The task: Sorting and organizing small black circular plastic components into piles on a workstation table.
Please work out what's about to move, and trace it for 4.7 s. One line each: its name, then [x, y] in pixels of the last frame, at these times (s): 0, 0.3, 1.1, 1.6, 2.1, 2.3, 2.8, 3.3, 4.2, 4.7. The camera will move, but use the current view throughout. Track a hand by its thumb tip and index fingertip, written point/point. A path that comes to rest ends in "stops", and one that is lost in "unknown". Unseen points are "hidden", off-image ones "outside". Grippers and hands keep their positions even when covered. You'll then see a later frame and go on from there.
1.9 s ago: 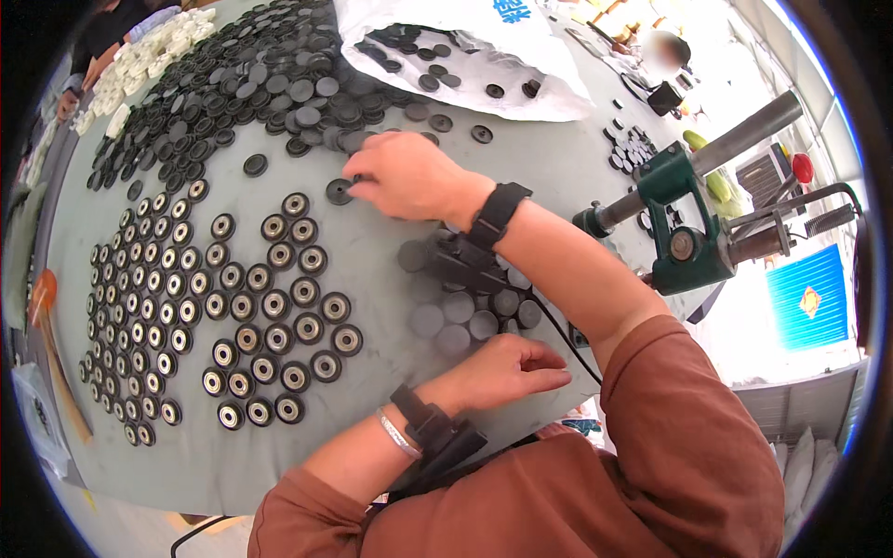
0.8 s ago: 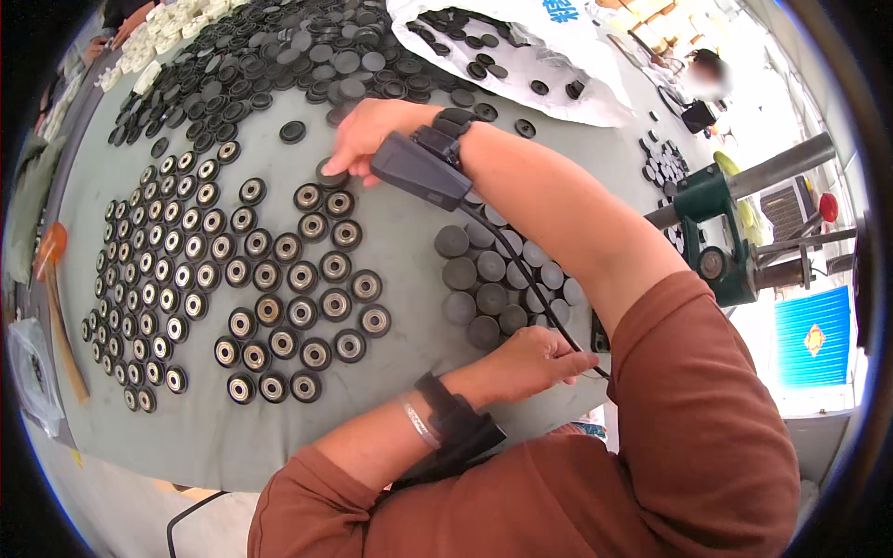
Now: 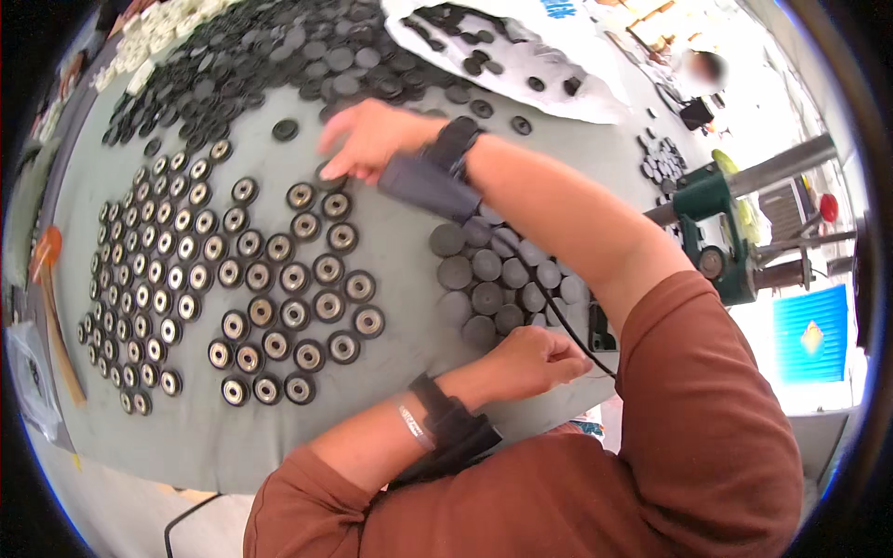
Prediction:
black plastic cap: [331, 174] [393, 186] [400, 193] [400, 193] [400, 193] [400, 193] [400, 193] [400, 193] hidden hidden
black wheel with metal bearing: [331, 177] [389, 190] [405, 196] [405, 196] [405, 196] [405, 196] [405, 196] [405, 196] hidden hidden
black plastic cap: [474, 120] [474, 120] [496, 115] [340, 188] [335, 202] [338, 202] [379, 197] [379, 197] hidden hidden
black wheel with metal bearing: [335, 205] [335, 205] [335, 205] [335, 205] [335, 205] [339, 206] [379, 200] [379, 200] hidden hidden
black plastic cap: [520, 124] [520, 124] [520, 124] [520, 124] [520, 124] [520, 124] [472, 136] [410, 156] [342, 241] [420, 229]
black wheel with metal bearing: [342, 237] [342, 237] [342, 237] [342, 237] [342, 237] [342, 237] [342, 237] [342, 237] [342, 244] [420, 231]
left hand: [584, 370]/[569, 377] [573, 369]/[571, 366] [575, 365]/[576, 365] [575, 361]/[575, 366] [574, 363]/[573, 368] [580, 366]/[576, 372] [568, 363]/[568, 367] [576, 362]/[575, 366] [573, 364]/[571, 369] [564, 363]/[564, 370]
right hand: [322, 172]/[326, 162] [403, 193]/[398, 177] [500, 121]/[490, 108] [338, 191]/[343, 179] [337, 205]/[351, 190] [337, 204]/[354, 190] [485, 121]/[482, 118] [409, 142]/[409, 148] [341, 238]/[353, 223] [455, 166]/[450, 150]

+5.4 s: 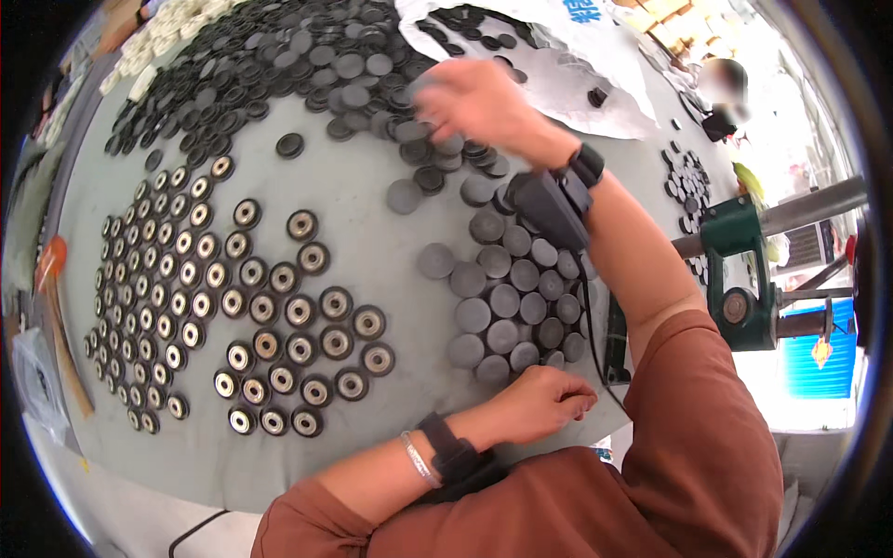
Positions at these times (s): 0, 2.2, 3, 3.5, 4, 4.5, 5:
white woven sack with blue print: [530, 53] [523, 36] stops
left hand: [588, 404]/[590, 403] [581, 406]/[584, 406] [576, 411]/[572, 411] [584, 404]/[586, 403] [581, 426]/[589, 412] [590, 412]/[591, 404] [594, 401]/[592, 403]
right hand: [422, 93]/[415, 98] [433, 61]/[438, 55] [275, 185]/[252, 179] [473, 44]/[475, 48] [564, 69]/[577, 72] [433, 70]/[419, 68] [325, 257]/[327, 250]

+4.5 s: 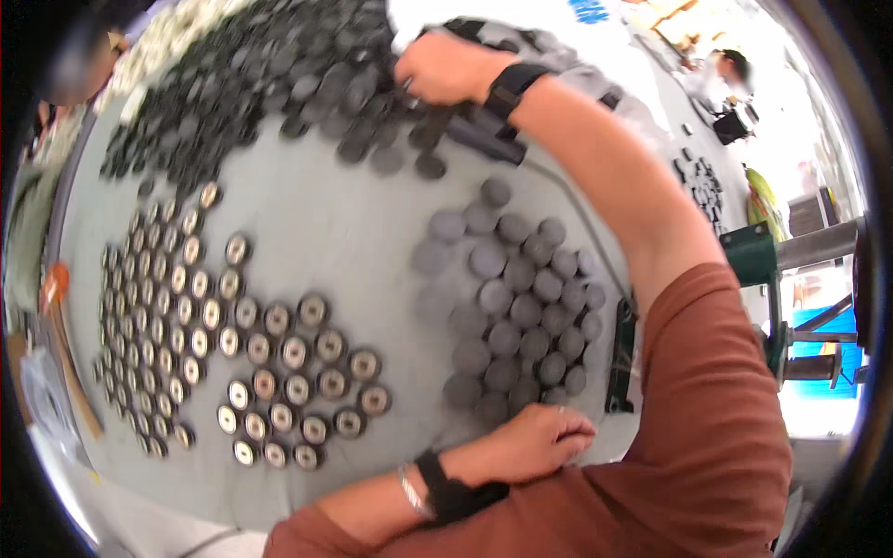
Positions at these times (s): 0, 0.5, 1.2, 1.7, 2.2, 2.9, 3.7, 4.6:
black plastic cap: hidden [300, 325] [298, 320] [305, 326] [405, 278] stops
black wheel with metal bearing: [313, 310] [313, 310] [313, 310] [304, 325] [405, 281] stops
left hand: [586, 443]/[588, 433] [591, 433]/[590, 432] [591, 433]/[590, 434] [574, 432]/[573, 432] [574, 434]/[580, 434] [573, 444]/[582, 436] [578, 438]/[584, 434] [588, 424]/[587, 428]
right hand: [419, 82]/[405, 80] [309, 302]/[313, 290] [306, 309]/[325, 281] [294, 323]/[296, 287] [500, 69]/[511, 55] [442, 49]/[453, 47] [389, 56]/[390, 48] [427, 92]/[440, 72]

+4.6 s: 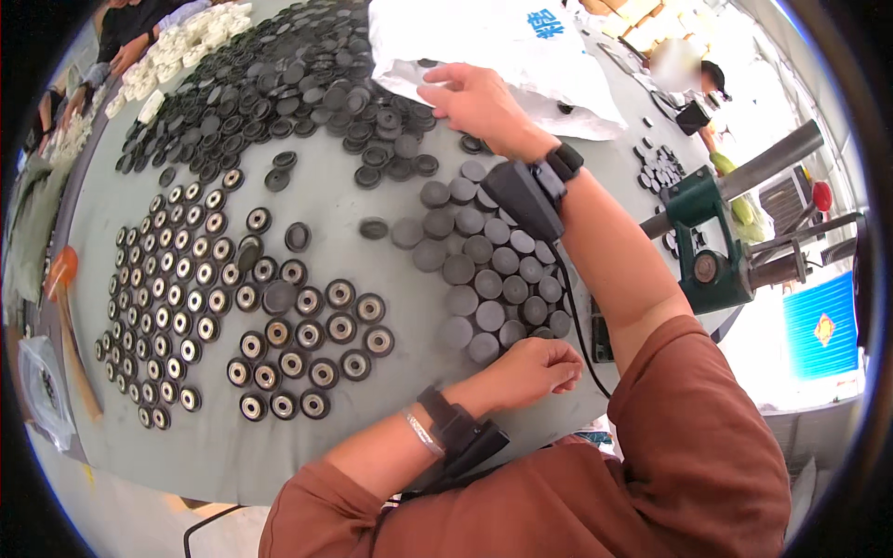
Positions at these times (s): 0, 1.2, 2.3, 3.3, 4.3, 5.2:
black plastic cap: [373, 227] [338, 281] [342, 285] [345, 293] stops
black plastic cap: [279, 296] [279, 296] [279, 296] [294, 268] [318, 251] [348, 241]
black wheel with metal bearing: [293, 272] [293, 272] [293, 272] [293, 272] [318, 255] [349, 244]
left hand: [578, 369]/[578, 376] [564, 397]/[566, 384] [569, 388]/[571, 375] stops
right hand: [419, 93]/[428, 81] [333, 284]/[344, 272] [343, 287]/[364, 262] [298, 274]/[295, 257] [367, 277]/[363, 273] [388, 235]/[379, 217]

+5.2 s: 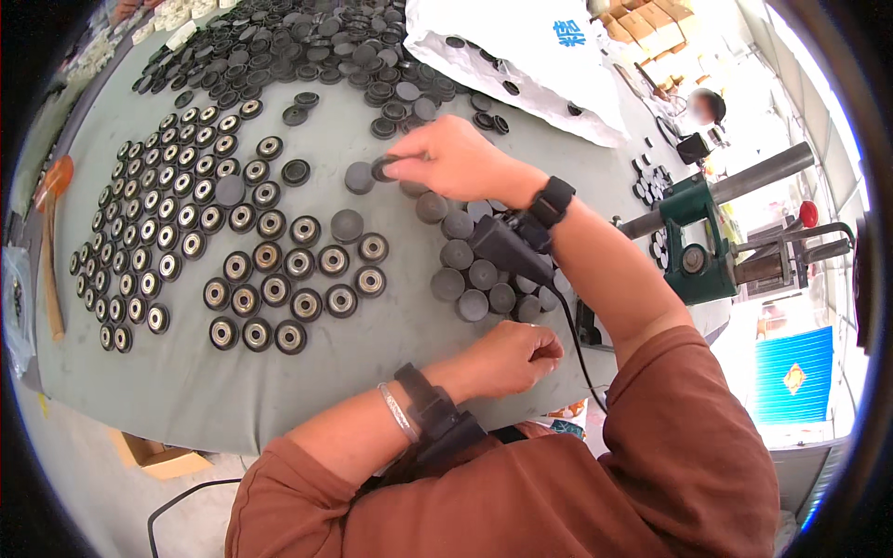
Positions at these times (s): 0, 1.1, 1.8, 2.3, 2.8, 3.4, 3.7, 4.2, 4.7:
black plastic cap: [229, 190] [251, 182] [378, 243] [371, 246] [422, 255] [422, 255] [422, 255] hidden hidden
black wheel with metal bearing: [373, 247] [373, 247] [373, 247] [370, 249] [422, 258] [422, 258] [422, 258] hidden hidden
black plastic cap: hidden hidden hidden hidden hidden [420, 99] [421, 109] [382, 271] [364, 285]
left hand: [552, 364]/[553, 354] [548, 366]/[551, 361] [556, 362]/[559, 360] [554, 369]/[555, 365] [546, 368]/[550, 357] [550, 370]/[548, 362] [552, 371]/[548, 363] [553, 374]/[555, 363] [543, 383]/[550, 368]
right hand: [398, 179]/[391, 163] [256, 173]/[233, 174] [389, 257]/[372, 230] [396, 263]/[381, 246] [441, 160]/[443, 169] [435, 88]/[419, 95] [436, 96]/[412, 104] [395, 284]/[368, 261] [392, 311]/[386, 294]

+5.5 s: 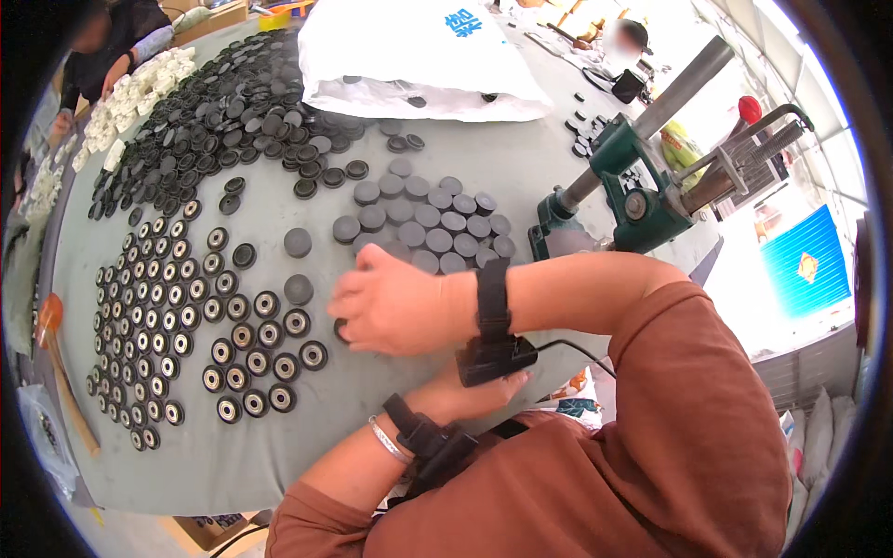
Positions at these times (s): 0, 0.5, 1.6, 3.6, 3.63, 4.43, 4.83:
black plastic cap: hidden hidden [298, 195] [220, 233] [218, 233] [237, 227] hidden
black wheel with metal bearing: [216, 239] [216, 239] [216, 239] [216, 239] [216, 239] [236, 230] hidden
left hand: [524, 379]/[528, 359] [529, 372]/[531, 361] [532, 368]/[537, 356] stops
right hand: [368, 341]/[354, 334] [340, 143]/[314, 132] [299, 211]/[294, 191] [233, 239]/[250, 219] [240, 248]/[247, 228] [253, 240]/[233, 229] [347, 214]/[338, 195]

